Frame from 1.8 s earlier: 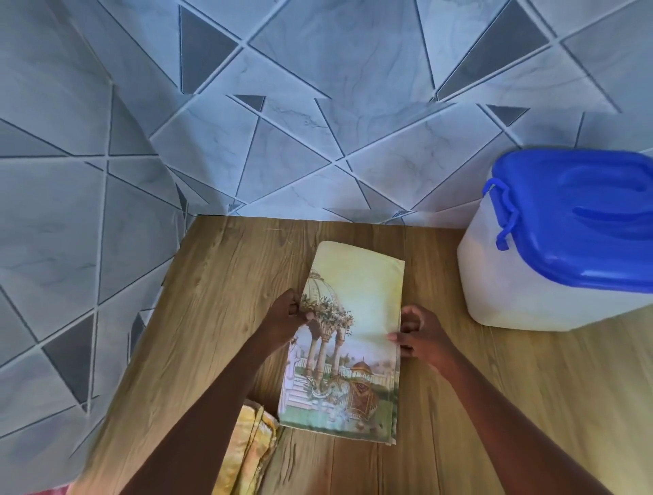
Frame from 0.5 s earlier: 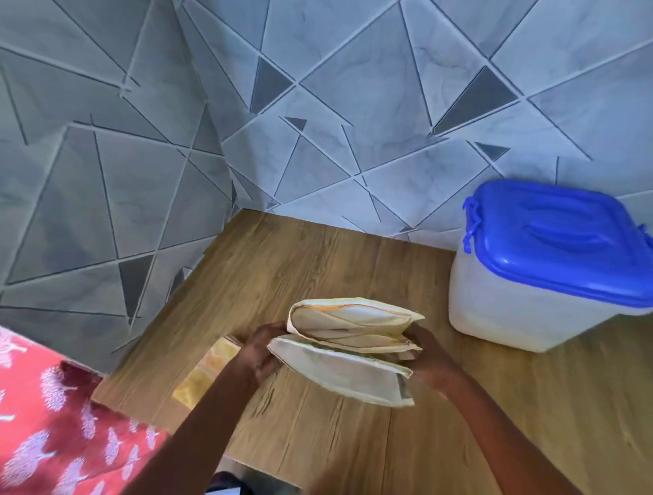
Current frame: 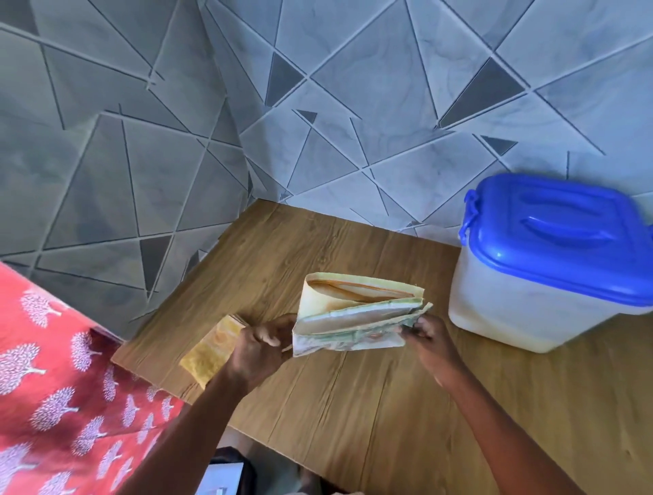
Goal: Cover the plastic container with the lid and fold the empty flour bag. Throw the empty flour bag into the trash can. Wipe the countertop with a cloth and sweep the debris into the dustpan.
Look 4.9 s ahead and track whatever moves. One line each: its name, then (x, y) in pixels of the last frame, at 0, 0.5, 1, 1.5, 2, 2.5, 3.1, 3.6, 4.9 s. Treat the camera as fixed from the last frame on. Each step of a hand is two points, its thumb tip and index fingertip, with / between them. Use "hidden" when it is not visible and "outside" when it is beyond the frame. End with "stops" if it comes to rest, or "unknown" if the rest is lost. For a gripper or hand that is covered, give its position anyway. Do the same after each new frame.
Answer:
folded printed flour bag: (357, 314) (336, 346) (223, 424) outside (195, 493) (235, 478) outside outside outside
gray plastic dustpan: (220, 480) (220, 480) (220, 480) (220, 480) (220, 480) outside outside outside (195, 474)
left hand: (282, 339)/(312, 327) (301, 350)/(296, 331) (175, 438)/(175, 419) outside outside outside outside outside outside
right hand: (396, 329)/(393, 315) (374, 350)/(375, 322) (271, 406)/(268, 380) outside/(179, 484) outside outside outside outside (199, 461)/(199, 451)

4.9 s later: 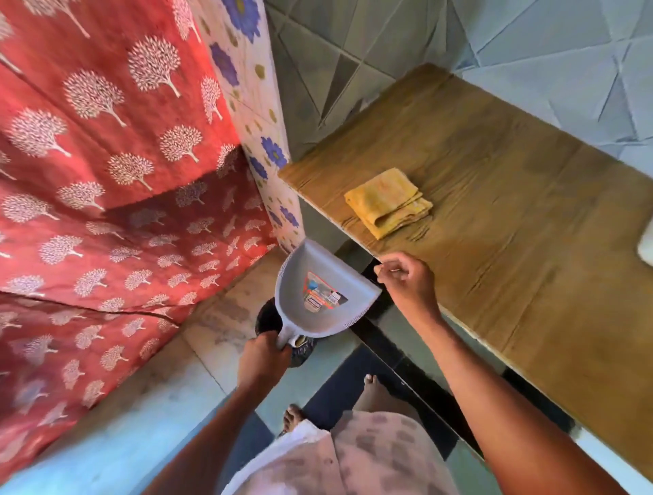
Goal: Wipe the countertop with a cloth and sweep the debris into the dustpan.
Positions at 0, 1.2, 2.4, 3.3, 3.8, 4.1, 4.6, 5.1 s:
gray plastic dustpan: (320, 293) (344, 271) (325, 252) (355, 276) (361, 284) (369, 291) (366, 296) (380, 300)
yellow cloth: (388, 203) (429, 139) (355, 194) (416, 203) (476, 178) (537, 167) (437, 259) (561, 189)
left hand: (287, 344)/(280, 354) (337, 312)/(333, 314) (318, 289)/(316, 293) (344, 313)/(342, 318) (353, 320)/(344, 326) (363, 321)/(353, 327) (365, 322)/(356, 327) (377, 327)/(370, 332)
right hand: (379, 271)/(378, 265) (421, 158)/(417, 140) (351, 205)/(335, 192) (412, 209)/(409, 203) (474, 173)/(478, 169) (524, 174)/(534, 170) (433, 264)/(439, 267) (546, 182)/(558, 183)

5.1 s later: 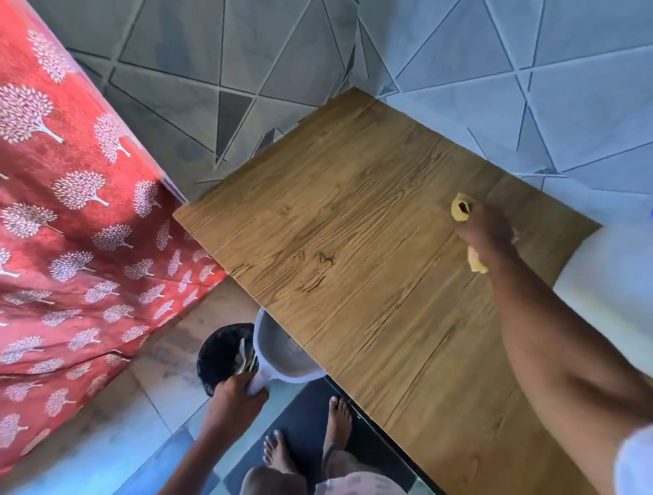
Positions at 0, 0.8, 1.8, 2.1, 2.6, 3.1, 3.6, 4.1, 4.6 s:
gray plastic dustpan: (285, 352) (319, 387) (340, 407) (360, 431) (353, 453) (382, 465) (407, 492) outside outside
yellow cloth: (473, 231) (456, 269) (448, 345) (507, 307) (381, 454) (509, 352) (491, 491) (566, 425) outside
left hand: (262, 392)/(252, 398) (291, 429)/(283, 440) (319, 457)/(308, 474) (331, 476)/outside outside outside outside outside outside
right hand: (455, 224)/(470, 223) (454, 264)/(455, 257) (456, 337)/(445, 326) (491, 314)/(497, 306) (386, 457)/(356, 433) (492, 374)/(485, 350) (497, 490)/(478, 472) (546, 445)/(547, 411) outside

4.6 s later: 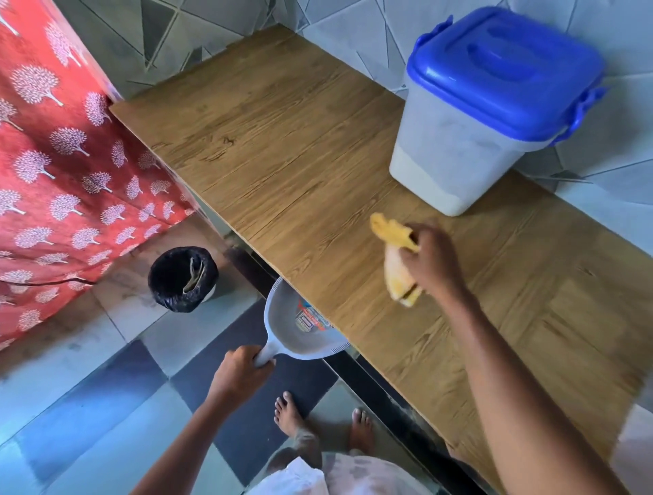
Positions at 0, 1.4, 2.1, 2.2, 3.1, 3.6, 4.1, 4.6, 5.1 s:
gray plastic dustpan: (303, 322) (334, 374) (371, 393) (373, 396) (386, 407) (388, 413) (362, 425) (271, 356) (149, 296)
yellow cloth: (399, 257) (363, 369) (517, 324) (459, 343) (469, 389) (524, 377) (362, 390) (300, 329) (183, 263)
left hand: (270, 360)/(259, 368) (320, 417)/(315, 430) (332, 440)/(330, 452) (337, 442)/(335, 458) (345, 453)/(342, 471) (344, 457)/(339, 476) (334, 454)/(329, 477) (243, 419)/(235, 433) (129, 357)/(125, 371)
right hand: (402, 249)/(401, 233) (369, 366)/(351, 339) (496, 338)/(505, 339) (446, 359)/(444, 349) (445, 403)/(447, 361) (526, 389)/(532, 355) (365, 399)/(346, 372) (299, 326)/(295, 312) (192, 260)/(184, 255)

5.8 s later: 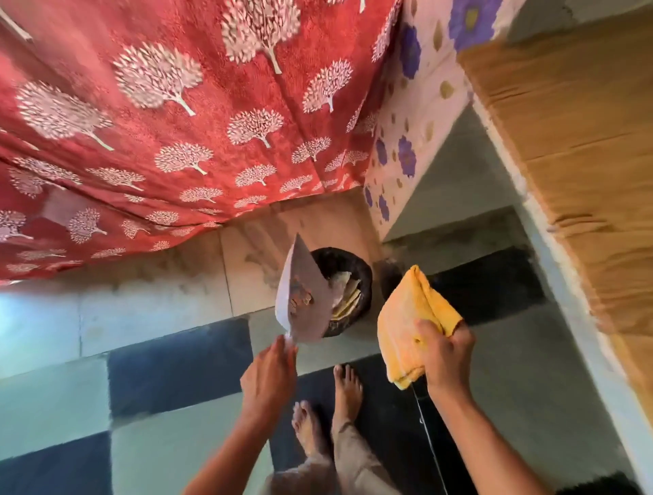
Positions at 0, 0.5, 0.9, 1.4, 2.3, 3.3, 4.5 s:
gray plastic dustpan: (304, 293) (304, 275) (310, 276) (313, 262) (332, 287) (339, 301) (339, 301)
yellow cloth: (414, 325) (388, 300) (382, 292) (371, 285) (374, 291) (440, 263) outside
left hand: (294, 340)/(288, 341) (294, 321)/(293, 307) (297, 313)/(296, 298) (300, 293)/(296, 290) (298, 313)/(297, 315) (389, 241)/(387, 257) outside
right hand: (419, 324)/(419, 313) (392, 300)/(391, 294) (385, 291)/(383, 281) (375, 285)/(372, 270) (376, 289)/(376, 278) (552, 270)/(513, 218) outside

